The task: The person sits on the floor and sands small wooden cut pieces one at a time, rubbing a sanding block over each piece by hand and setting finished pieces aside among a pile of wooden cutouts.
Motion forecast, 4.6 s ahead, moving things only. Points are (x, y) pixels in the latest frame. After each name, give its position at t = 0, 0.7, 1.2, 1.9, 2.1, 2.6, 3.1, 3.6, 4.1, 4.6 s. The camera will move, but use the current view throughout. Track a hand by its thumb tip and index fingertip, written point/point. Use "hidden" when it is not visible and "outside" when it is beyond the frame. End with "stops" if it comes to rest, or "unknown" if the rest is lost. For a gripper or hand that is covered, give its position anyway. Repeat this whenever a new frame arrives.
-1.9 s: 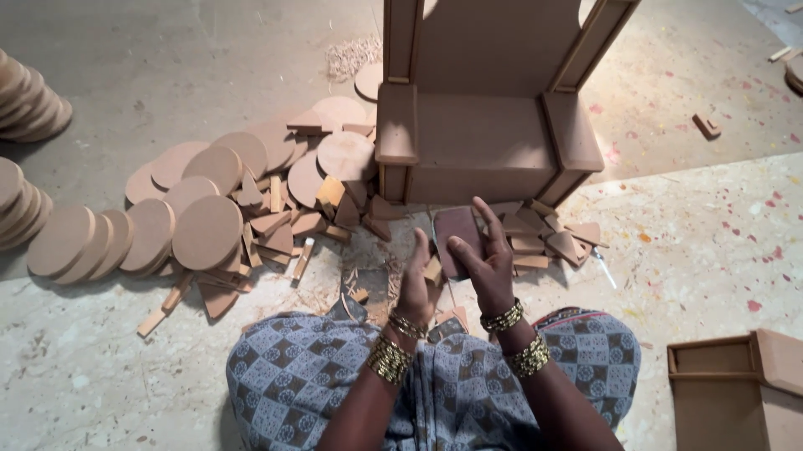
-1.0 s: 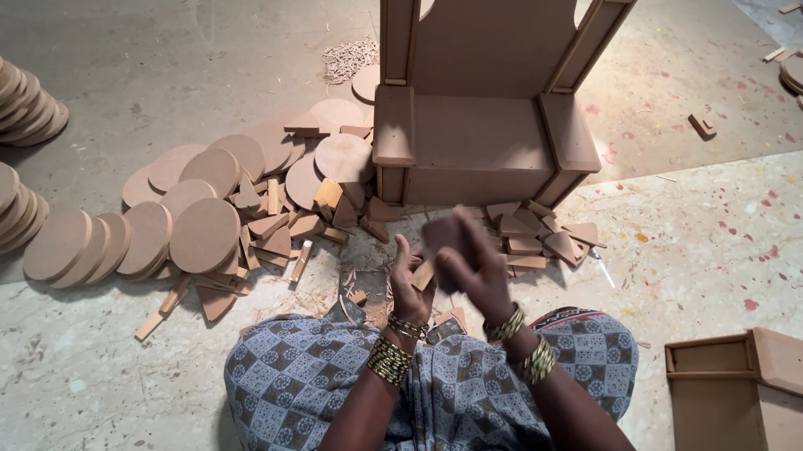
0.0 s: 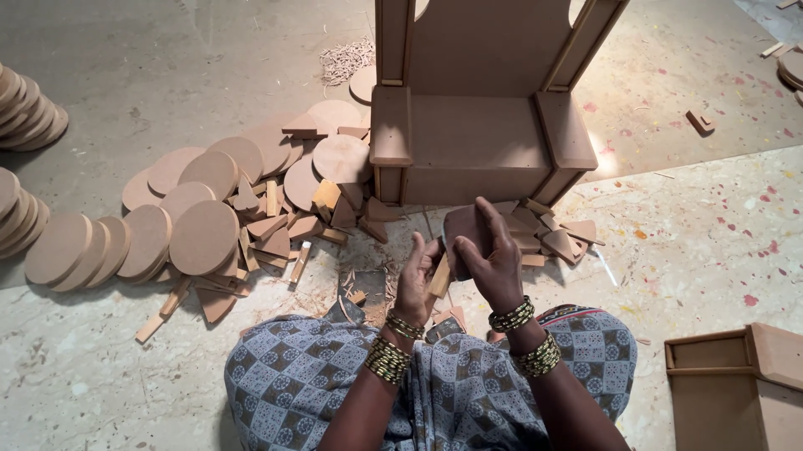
dark sanding block: (464, 237) (449, 242) (434, 257) (452, 248) (491, 234) (462, 250) (487, 252) (494, 253) (450, 269) (466, 271)
short wooden stick: (440, 276) (422, 268) (417, 278) (430, 256) (435, 249) (435, 251) (436, 253) (422, 250) (425, 266) (470, 212)
left hand: (411, 240)/(456, 236) (373, 238)/(433, 229) (375, 236)/(441, 230) (424, 237)/(438, 227) (449, 253)/(447, 232) (455, 263)/(453, 246) (445, 261)/(442, 240) (403, 235)/(421, 241) (414, 249)/(433, 250) (426, 251)/(456, 256)
right hand: (458, 242)/(480, 200) (443, 251)/(465, 210) (435, 264)/(452, 218) (455, 252)/(471, 211) (492, 229)/(495, 204) (462, 245)/(466, 216) (483, 248)/(486, 221) (488, 247)/(501, 219) (445, 268)/(446, 255) (460, 262)/(459, 260)

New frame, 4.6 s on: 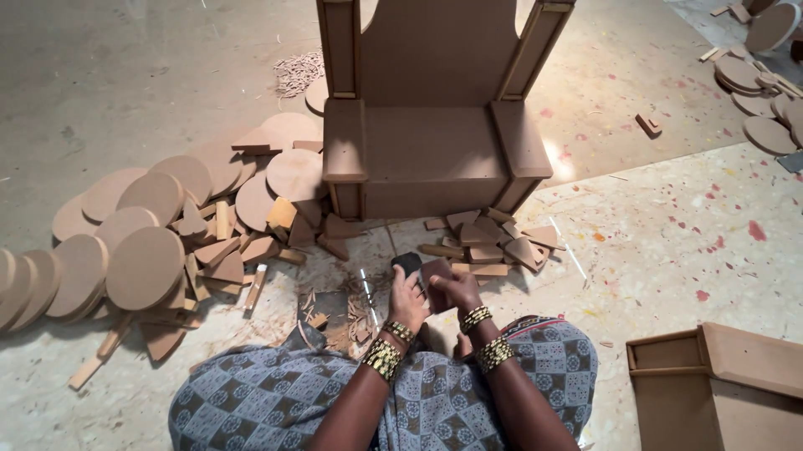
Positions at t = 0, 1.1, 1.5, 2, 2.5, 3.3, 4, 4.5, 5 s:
dark sanding block: (437, 283) (388, 251) (385, 266) (407, 288) (400, 266) (399, 283) (443, 261) (434, 258) (407, 287)
triangular wooden piece: (333, 247) (335, 239) (356, 258) (367, 296) (376, 296) (383, 297) (390, 297) (392, 302) (383, 274)
left hand: (395, 265)/(426, 267) (353, 239)/(331, 246) (376, 266)/(361, 264) (364, 276)/(359, 268) (369, 262)/(386, 259) (376, 253)/(397, 252) (369, 253)/(398, 251) (369, 254)/(404, 236) (368, 250)/(405, 233)
right hand: (430, 274)/(429, 272) (384, 246)/(383, 240) (380, 257)/(380, 251) (409, 280)/(402, 278) (397, 278)/(401, 258) (400, 290)/(406, 265) (441, 259)/(453, 228) (429, 262)/(447, 226) (410, 288)/(420, 244)

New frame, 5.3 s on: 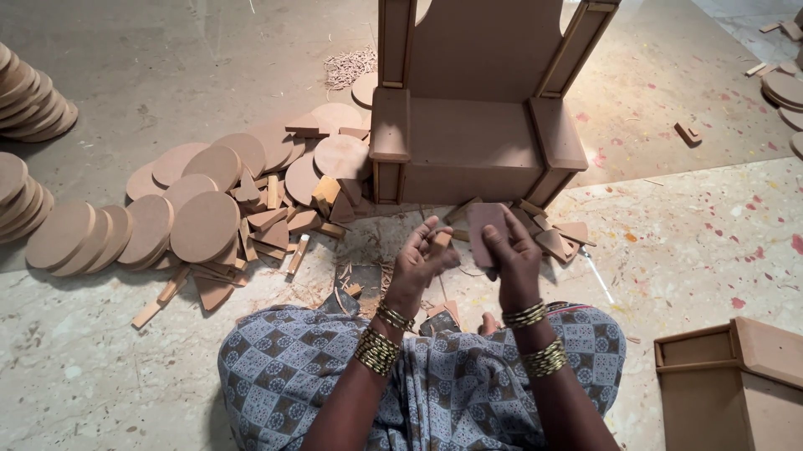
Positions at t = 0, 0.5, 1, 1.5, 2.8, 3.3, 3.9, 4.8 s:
dark sanding block: (487, 233) (460, 254) (472, 243) (473, 239) (444, 259) (461, 236) (436, 256) (441, 254)
triangular wooden piece: (439, 243) (433, 268) (440, 266) (445, 260) hidden (430, 261) hidden hidden
left hand: (453, 256)/(435, 220) (453, 258)/(423, 215) (447, 261)/(428, 217) (464, 281)/(444, 222) (421, 246)/(429, 237) (420, 246)/(419, 238) (414, 229)/(412, 215) (411, 230)/(439, 215)
right hand: (488, 230)/(498, 205) (465, 251)/(473, 219) (468, 243)/(483, 205) (469, 240)/(493, 198) (444, 261)/(457, 230) (457, 239)/(472, 215) (441, 253)/(451, 226) (445, 254)/(461, 221)

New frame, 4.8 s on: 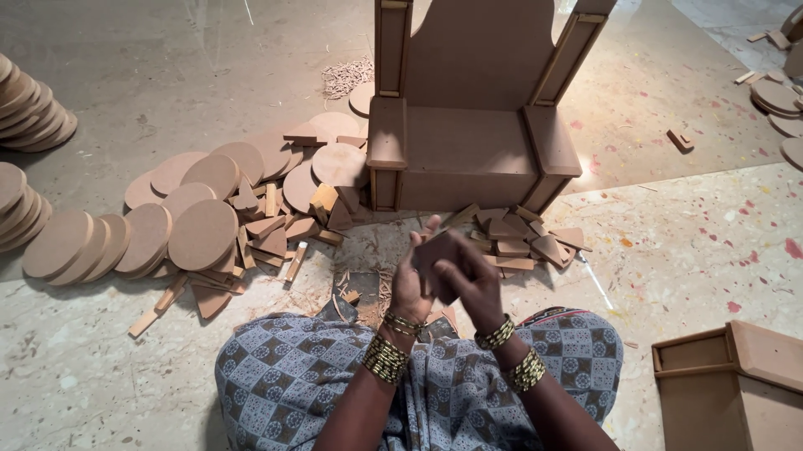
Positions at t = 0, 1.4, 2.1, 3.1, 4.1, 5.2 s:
dark sanding block: (439, 261) (457, 260) (437, 264) (501, 251) (453, 280) (436, 266)
triangular wooden piece: hidden (433, 268) (419, 289) (532, 217) stops
triangular wooden piece: hidden hidden hidden (402, 293) (412, 292) (415, 278)
left hand: (409, 237)/(437, 222) (416, 243)/(439, 247) (412, 251)/(426, 247) (468, 265)/(459, 257) (407, 277)/(397, 273) (411, 244)/(412, 245)
right hand: (443, 260)/(458, 227) (463, 253)/(466, 226) (442, 268)/(452, 232) (507, 246)/(500, 246) (459, 271)/(471, 260) (437, 268)/(446, 227)

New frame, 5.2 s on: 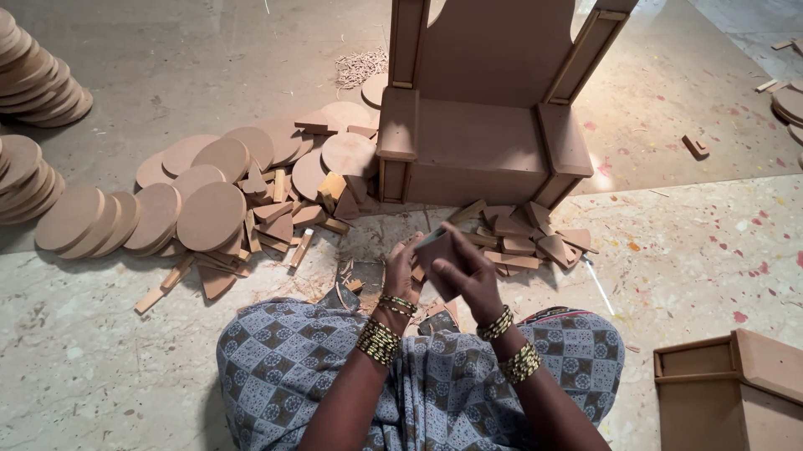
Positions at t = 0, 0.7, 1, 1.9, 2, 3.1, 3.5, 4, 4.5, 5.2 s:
dark sanding block: (439, 259) (453, 239) (435, 259) (439, 262) (454, 246) (450, 254) (459, 255) (468, 244) (445, 257) (458, 247)
triangular wooden piece: (418, 271) (426, 266) (426, 258) (426, 233) (428, 260) (426, 263) (425, 263) (426, 256) (423, 249) (430, 248)
left hand: (415, 237)/(417, 238) (422, 235)/(429, 236) (417, 241)/(420, 234) (398, 226)/(436, 214) (399, 228)/(441, 218) (421, 238)/(410, 199) (384, 234)/(433, 229) (397, 228)/(431, 229) (403, 226)/(440, 229) (400, 227)/(445, 219)
right hand: (440, 261)/(451, 221) (453, 239)/(467, 206) (435, 262)/(450, 229) (441, 259)/(458, 223) (452, 248)/(471, 215) (449, 250)/(457, 233) (460, 250)/(465, 237) (464, 246)/(472, 232) (444, 259)/(457, 217) (453, 248)/(470, 211)

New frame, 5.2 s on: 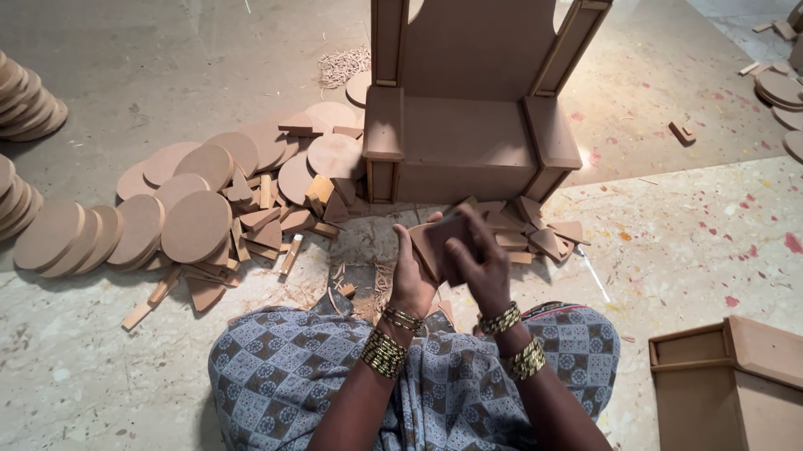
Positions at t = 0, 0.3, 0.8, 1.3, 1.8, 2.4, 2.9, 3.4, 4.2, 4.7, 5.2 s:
dark sanding block: (450, 246) (451, 241) (467, 243) (450, 254) (464, 241) (463, 250) (467, 239) (463, 233) (482, 254) (480, 249) (434, 265)
triangular wooden piece: (423, 248) (423, 252) (432, 258) (424, 261) (435, 257) (441, 261) (434, 269) (432, 264) (461, 251) hidden hidden
left hand: (392, 228)/(437, 217) (398, 228)/(435, 222) (446, 258)/(443, 237) (442, 258)/(440, 241) (448, 261)/(443, 238) (446, 269)/(447, 242) (428, 242)/(446, 250) (427, 243)/(435, 242) (460, 244)/(457, 234) (463, 244)/(467, 234) (361, 282)/(324, 256)
right hand: (446, 247)/(461, 209) (447, 240)/(464, 203) (466, 240)/(477, 207) (451, 248)/(468, 209) (460, 240)/(477, 206) (461, 244)/(470, 209) (463, 236)/(477, 199) (460, 231)/(481, 198) (474, 244)/(482, 239) (477, 241)/(481, 232) (432, 260)/(432, 252)

